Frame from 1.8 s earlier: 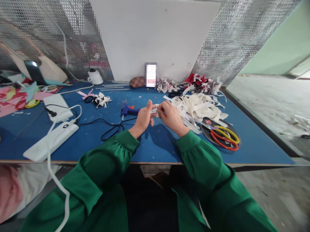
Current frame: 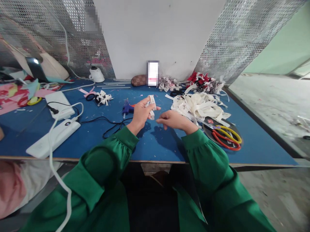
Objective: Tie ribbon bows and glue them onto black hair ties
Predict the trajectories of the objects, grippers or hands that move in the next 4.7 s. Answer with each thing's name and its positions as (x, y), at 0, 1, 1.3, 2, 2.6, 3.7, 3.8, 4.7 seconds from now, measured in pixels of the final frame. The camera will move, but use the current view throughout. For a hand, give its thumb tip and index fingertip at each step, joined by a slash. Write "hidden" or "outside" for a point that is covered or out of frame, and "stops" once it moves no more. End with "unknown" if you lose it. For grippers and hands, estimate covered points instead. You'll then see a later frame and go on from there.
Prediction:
white printed ribbon: (152, 107) (157, 104) (158, 109) (161, 115) (160, 117) (155, 109) (155, 108) (157, 112)
left hand: (156, 104)/(156, 97) (161, 106)/(161, 98) (160, 108)/(160, 97) (161, 100)/(166, 112) (168, 112)/(169, 113) (157, 100)/(155, 89) (157, 101)/(154, 88) (158, 103)/(157, 93)
right hand: (157, 119)/(161, 124) (168, 102)/(168, 99) (165, 104)/(168, 103) (171, 100)/(166, 100) (168, 104)/(163, 105) (161, 110)/(158, 110) (159, 110)/(157, 111) (159, 111)/(155, 109)

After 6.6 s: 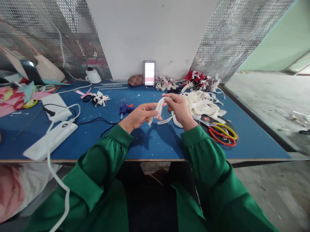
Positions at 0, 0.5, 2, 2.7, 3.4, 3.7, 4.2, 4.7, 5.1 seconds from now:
white printed ribbon: (160, 108) (153, 101) (155, 102) (157, 103) (152, 103) (153, 104) (156, 105) (154, 104) (152, 104)
left hand: (161, 112)/(166, 104) (153, 101)/(156, 92) unknown
right hand: (165, 98)/(163, 98) (158, 103)/(158, 108) (160, 101)/(160, 107) (156, 109)/(152, 110) (154, 112)/(150, 109) (155, 111)/(150, 109) (155, 109)/(154, 111) (153, 111)/(152, 113) (155, 110)/(154, 112)

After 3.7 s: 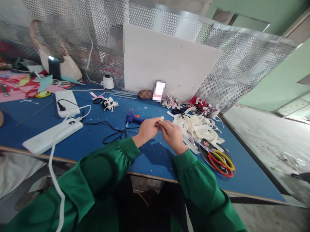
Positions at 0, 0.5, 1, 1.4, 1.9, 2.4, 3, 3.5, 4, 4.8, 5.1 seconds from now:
white printed ribbon: (161, 119) (163, 121) (161, 120) (160, 119) (165, 125) (164, 123) (164, 121) (166, 121) (162, 123) (166, 123) (164, 121)
left hand: (160, 125)/(164, 119) (161, 129)/(167, 127) (158, 127)/(165, 120) (162, 128)/(166, 121) (170, 128)/(173, 120) (169, 126)/(170, 117) (165, 124)/(167, 117) (160, 128)/(168, 121) unknown
right hand: (162, 126)/(157, 123) (162, 125)/(160, 126) (160, 126)/(158, 127) (163, 126)/(161, 127) (162, 126)/(160, 119) (166, 121)/(166, 124) (167, 122)/(166, 127) (163, 125)/(161, 129) (156, 129)/(159, 126) (163, 124)/(161, 122) (163, 124)/(163, 128)

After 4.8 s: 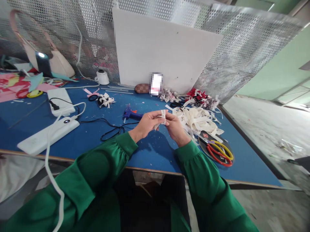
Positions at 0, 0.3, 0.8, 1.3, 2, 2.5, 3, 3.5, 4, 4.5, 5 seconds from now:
white printed ribbon: (163, 117) (161, 114) (160, 113) (161, 116) (162, 117) (158, 120) (161, 120) (162, 120) (166, 120) (167, 120) (165, 117)
left hand: (167, 119)/(168, 111) (166, 116)/(166, 108) (162, 113)/(160, 105) (165, 119)/(165, 111) (167, 121)/(166, 117) (155, 105)/(164, 113) (164, 113)/(165, 121) (163, 116)/(163, 122) (163, 117)/(166, 120) (167, 123)/(165, 125) (163, 119)/(163, 121)
right hand: (160, 118)/(159, 116) (160, 118)/(161, 122) (165, 113)/(166, 119) (168, 111)/(170, 119) (164, 116)/(167, 123) (160, 123)/(157, 123) (165, 113)/(167, 120) (167, 114)/(168, 120) (171, 109)/(172, 117) (169, 110)/(171, 118) (169, 110)/(169, 117)

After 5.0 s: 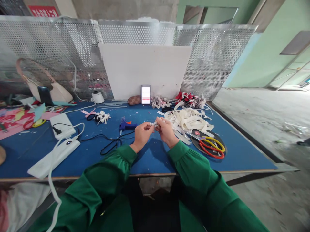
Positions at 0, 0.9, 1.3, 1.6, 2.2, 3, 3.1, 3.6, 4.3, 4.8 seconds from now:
white printed ribbon: (155, 124) (149, 119) (151, 121) (151, 120) (153, 121) stops
left hand: (155, 126)/(155, 127) (148, 120)/(147, 124) (147, 122)/(147, 124) (149, 123)/(148, 125) (152, 125)/(151, 127) (151, 124)/(151, 126) (151, 124)/(152, 126) (152, 125)/(152, 127) (153, 123)/(153, 127) (155, 125)/(154, 127)
right hand: (156, 117)/(159, 123) (153, 121)/(153, 125) (153, 122)/(151, 118) (155, 120)/(154, 124) (154, 121)/(156, 121) (154, 126)/(151, 124) (154, 127)/(151, 124) (156, 123)/(152, 124) (155, 123)/(154, 120) (154, 123)/(155, 123)

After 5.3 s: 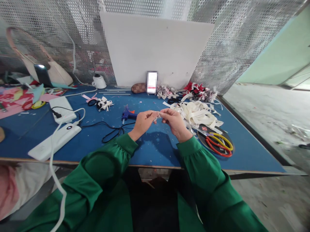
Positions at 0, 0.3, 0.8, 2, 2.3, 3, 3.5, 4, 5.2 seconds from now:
white printed ribbon: (157, 115) (157, 114) (158, 114) (152, 111) (152, 112) (155, 114) (151, 114) (154, 113) (150, 114)
left hand: (159, 113)/(159, 118) (156, 112)/(158, 117) (160, 116)/(161, 116) (145, 102)/(156, 110) (148, 102)/(156, 111) (159, 109)/(156, 122) (151, 104)/(156, 114) (156, 107)/(155, 117) (151, 107)/(156, 112)
right hand: (159, 113)/(161, 114) (160, 113)/(162, 113) (160, 112)/(162, 114) (161, 113)/(158, 114) (157, 114)/(156, 117) (158, 115)/(162, 121) (156, 116)/(157, 122) (157, 114)/(157, 120) (154, 119)/(156, 123)

